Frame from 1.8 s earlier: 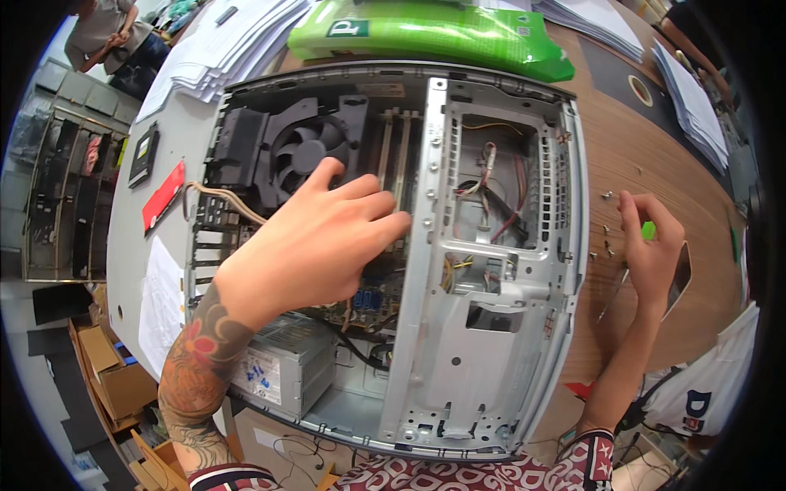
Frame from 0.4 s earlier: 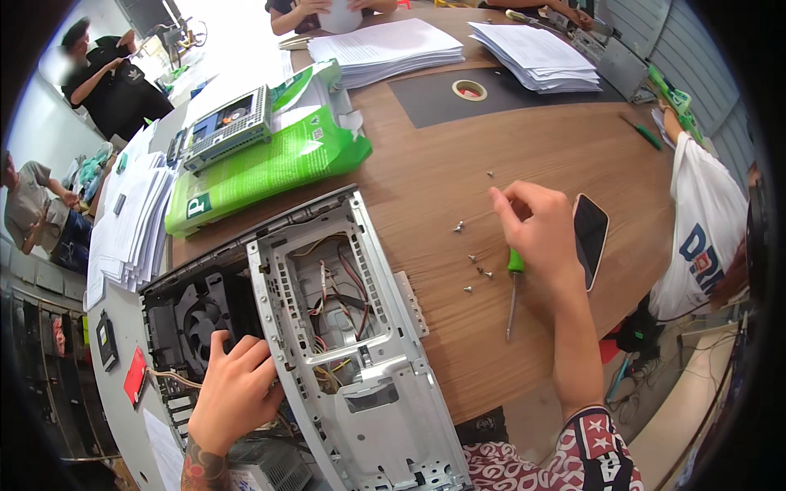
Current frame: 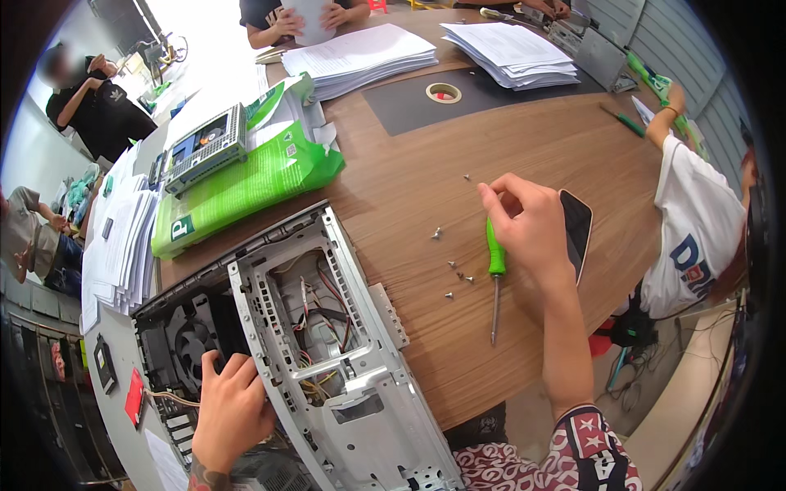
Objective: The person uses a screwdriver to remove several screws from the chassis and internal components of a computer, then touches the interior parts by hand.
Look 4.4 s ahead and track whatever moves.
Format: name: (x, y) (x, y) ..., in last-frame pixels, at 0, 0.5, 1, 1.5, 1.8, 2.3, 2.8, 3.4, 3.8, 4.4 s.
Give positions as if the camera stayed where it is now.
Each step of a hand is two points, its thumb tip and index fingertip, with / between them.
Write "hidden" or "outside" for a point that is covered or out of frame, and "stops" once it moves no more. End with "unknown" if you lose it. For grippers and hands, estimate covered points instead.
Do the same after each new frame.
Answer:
green-handled screwdriver: (497, 266) (497, 266) (495, 261) (443, 246) (446, 241) (462, 241) (459, 243) (442, 221) (442, 224) (416, 230)
right hand: (484, 188)/(493, 201) (483, 206)/(500, 175) (502, 198)/(501, 183) (494, 176)/(480, 185) (497, 173)/(486, 184) (487, 186)/(488, 180) (483, 187)/(487, 184) (474, 172)/(483, 186) (479, 170)/(483, 185) (443, 211)/(451, 202)

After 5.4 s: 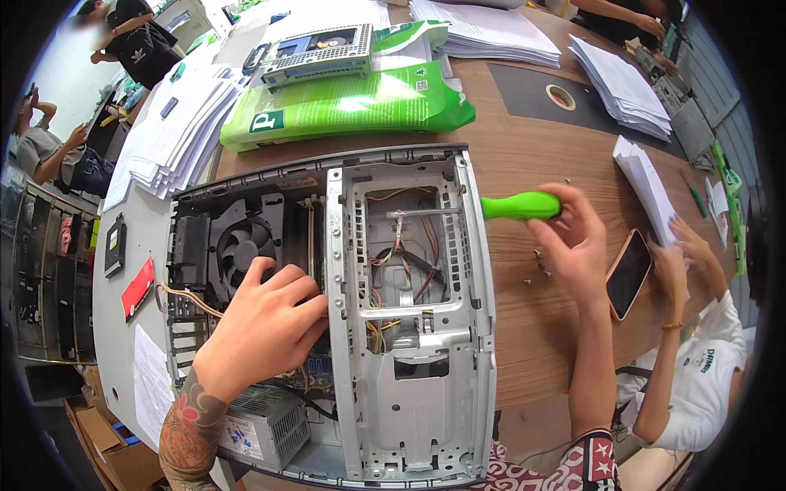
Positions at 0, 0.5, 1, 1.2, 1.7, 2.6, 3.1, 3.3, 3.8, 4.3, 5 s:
green-handled screwdriver: (488, 209) (486, 210) (484, 209) (485, 208) (486, 212) (502, 203) (507, 206) (500, 206) (502, 205) (504, 205) (519, 201)
left hand: (321, 324)/(319, 312) (320, 324)/(321, 312) (319, 323)/(318, 313) (319, 322)/(319, 312) (318, 325)/(319, 314) (300, 329)/(324, 314) (325, 325)/(322, 314) (325, 325)/(317, 313) (325, 329)/(320, 312) (296, 326)/(315, 307) (303, 330)/(317, 312)
right hand: (533, 224)/(544, 185) (542, 208)/(534, 191) (535, 220)/(538, 192) (538, 217)/(543, 185) (541, 207)/(540, 217) (548, 204)/(544, 198) (551, 208)/(549, 200) (548, 209)/(544, 196) (548, 208)/(547, 200) (549, 208)/(547, 200) (555, 207)/(549, 197)

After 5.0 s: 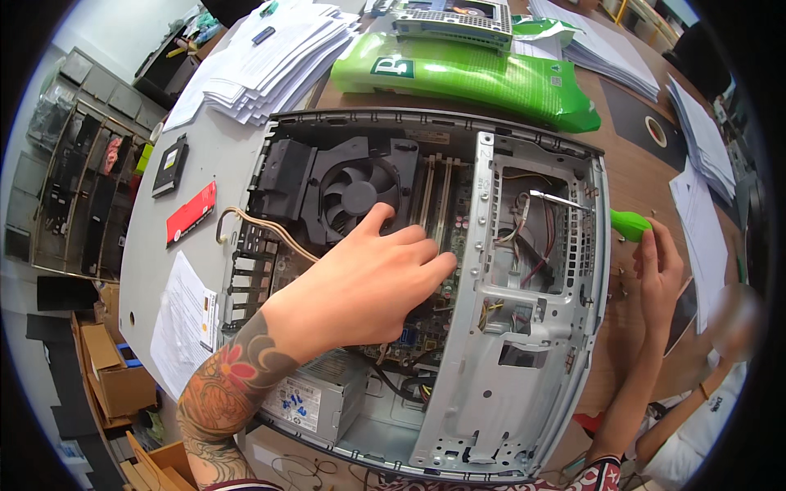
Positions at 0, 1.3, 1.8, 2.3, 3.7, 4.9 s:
green-handled screwdriver: (615, 218) (585, 215) (584, 211) (587, 212) (601, 219) (603, 218)

